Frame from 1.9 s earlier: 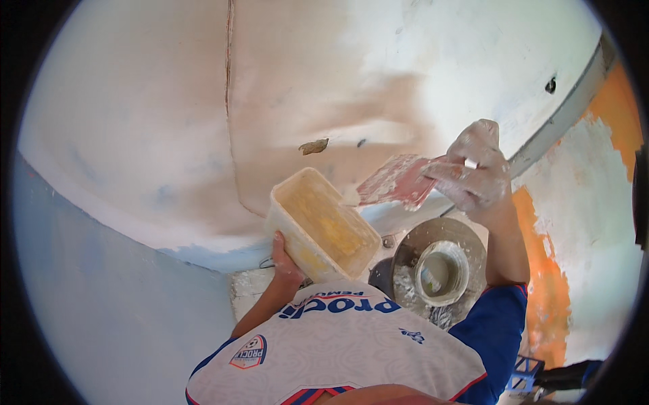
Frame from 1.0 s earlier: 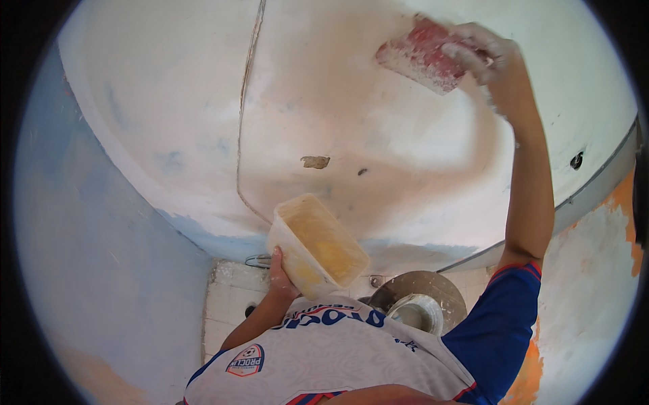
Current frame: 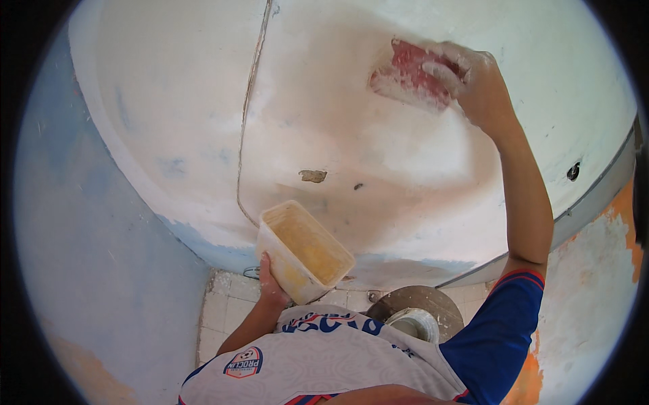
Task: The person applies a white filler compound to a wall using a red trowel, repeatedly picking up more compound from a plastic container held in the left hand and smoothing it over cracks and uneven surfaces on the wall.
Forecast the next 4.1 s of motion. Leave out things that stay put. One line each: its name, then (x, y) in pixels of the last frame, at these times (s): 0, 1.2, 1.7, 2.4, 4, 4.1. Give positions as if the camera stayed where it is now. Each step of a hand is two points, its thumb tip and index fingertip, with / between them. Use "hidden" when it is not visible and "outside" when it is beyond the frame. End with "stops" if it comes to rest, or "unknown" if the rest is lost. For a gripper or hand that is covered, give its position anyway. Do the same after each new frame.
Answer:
red plastic trowel: (413, 75) (429, 36) (420, 43) (442, 29) (399, 90) (432, 61)
right hand: (434, 62)/(435, 51) (456, 29)/(455, 20) (442, 30)/(446, 21) (466, 20)/(469, 17) (425, 84)/(427, 65) (450, 69)/(453, 56)

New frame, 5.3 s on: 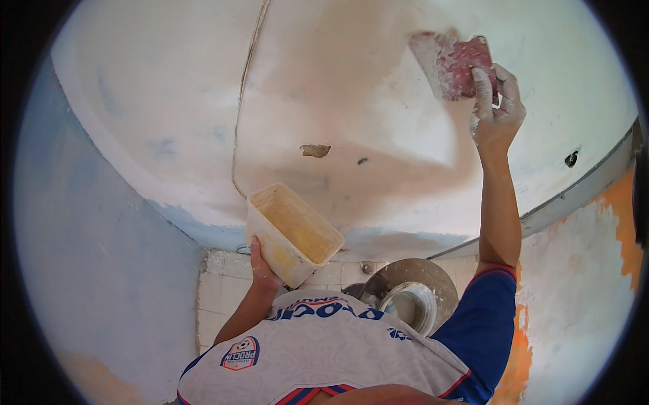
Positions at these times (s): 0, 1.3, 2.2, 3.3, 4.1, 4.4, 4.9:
red plastic trowel: (454, 66) (452, 52) (433, 51) (444, 47) (410, 84) (403, 92) (420, 98)
right hand: (475, 74)/(481, 66) (473, 61)/(472, 51) (449, 62)/(452, 58) (466, 52)/(470, 45) (430, 90)/(436, 80) (427, 92)/(431, 80) (440, 100)/(442, 90)

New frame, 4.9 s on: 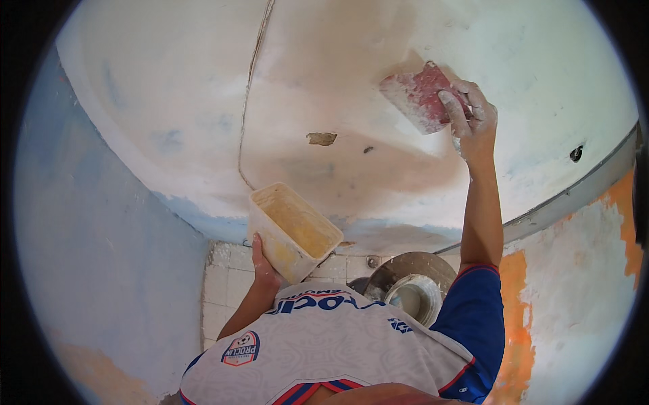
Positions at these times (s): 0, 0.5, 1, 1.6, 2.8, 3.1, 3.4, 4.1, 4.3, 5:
red plastic trowel: (422, 96) (400, 112) (414, 102) (414, 98) (429, 117) (447, 117) (482, 105) (465, 84) (424, 122) (417, 161)
rectangular plastic filler container: hidden (290, 231) (292, 231) (292, 235) (289, 226) (279, 224) (276, 225) (268, 226) (264, 218) (257, 240)
right hand: (441, 98)/(444, 88) (419, 110)/(424, 101) (437, 101)/(441, 93) (445, 95)/(448, 87) (458, 120)/(458, 110) (473, 125)/(473, 116) (509, 122)/(512, 113) (493, 106)/(496, 98) (456, 132)/(452, 122) (450, 180)/(451, 167)

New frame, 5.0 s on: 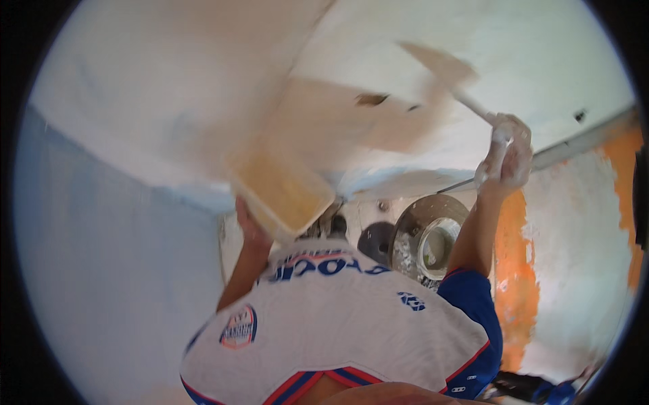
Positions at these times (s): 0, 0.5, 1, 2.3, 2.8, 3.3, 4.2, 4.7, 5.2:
red plastic trowel: (469, 103) (358, 176) (327, 195) (319, 186) (386, 134) hidden hidden hidden hidden
rectangular plastic filler container: (279, 189) (319, 180) (330, 179) (324, 165) (315, 137) (540, 13) (547, 22) (553, 29) (549, 33)
left hand: (237, 195)/(255, 172) (257, 159)/(293, 144) (280, 131)/(324, 125) (280, 133)/(317, 127) (274, 123)/(300, 110) outside (542, 10)/(537, 4) (549, 17)/(543, 11) (544, 22)/(538, 16)
right hand: (497, 124)/(501, 112) (396, 218)/(383, 203) (357, 210)/(353, 205) (355, 197)/(339, 185) (423, 136)/(422, 129) unknown

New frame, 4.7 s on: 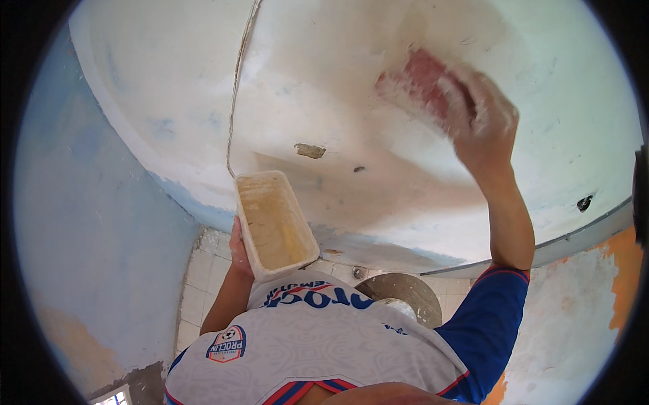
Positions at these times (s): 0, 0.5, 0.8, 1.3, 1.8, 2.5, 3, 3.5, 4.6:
red plastic trowel: (421, 87) (481, 61) (460, 15) (305, 28) (290, 36) (204, 51) (251, 10) (301, 35) (303, 54)
rectangular plastic filler container: (276, 225) (269, 231) (241, 219) (177, 176) (151, 169) (124, 174) (141, 157) (162, 160) (175, 168)
left hand: (237, 216)/(266, 203) (231, 223)/(257, 211) (206, 210)/(233, 198) (154, 165)/(177, 157) (134, 162)/(150, 156) (112, 170)/(124, 163) (125, 155)/(140, 147) (145, 158)/(162, 150) (156, 164)/(174, 157)
right hand: (442, 83)/(448, 69) (508, 70)/(511, 58) (496, 21)/(502, 11) (327, 28)/(338, 16) (298, 38)/(312, 29) (204, 49)/(214, 39) outside (312, 40)/(305, 36) (305, 51)/(318, 49)

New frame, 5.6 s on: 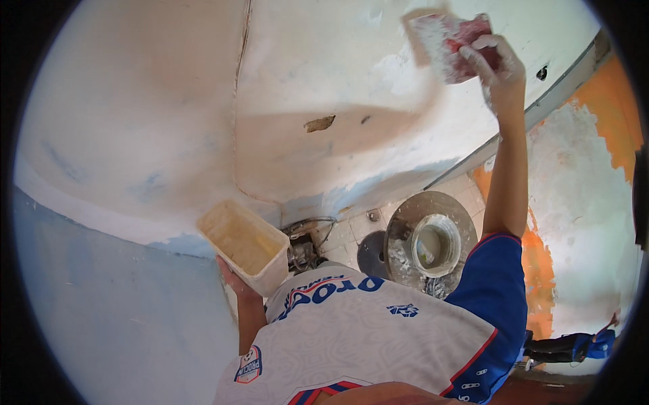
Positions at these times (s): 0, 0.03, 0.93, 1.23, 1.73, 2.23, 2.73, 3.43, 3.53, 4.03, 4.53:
red plastic trowel: (451, 47) (441, 51) (466, 70) (539, 19) (543, 61) (562, 66) (587, 92) (572, 111) (548, 116) (576, 84) (535, 89)
rectangular plastic filler container: (244, 246) (244, 248) (245, 274) (265, 266) (366, 240) (429, 242) (462, 244) (458, 249) (455, 248) (451, 244) (366, 256)
left hand: (219, 254)/(232, 233) (218, 257)/(231, 235) (217, 283)/(231, 258) (235, 277)/(250, 249) (342, 258)/(353, 224) (414, 260)/(417, 232) (453, 266)/(448, 236) (449, 271)/(446, 244) (446, 270)/(443, 244) (439, 265)/(437, 238) (341, 274)/(348, 246)
right hand: (464, 49)/(470, 48) (459, 53)/(464, 52) (502, 69)/(490, 56) (567, 33)/(558, 19) (557, 69)/(554, 56) (566, 72)/(571, 63) (590, 94)/(591, 83) (574, 111)/(577, 103) (552, 113)/(554, 106) (580, 89)/(584, 79) (541, 95)/(538, 86)

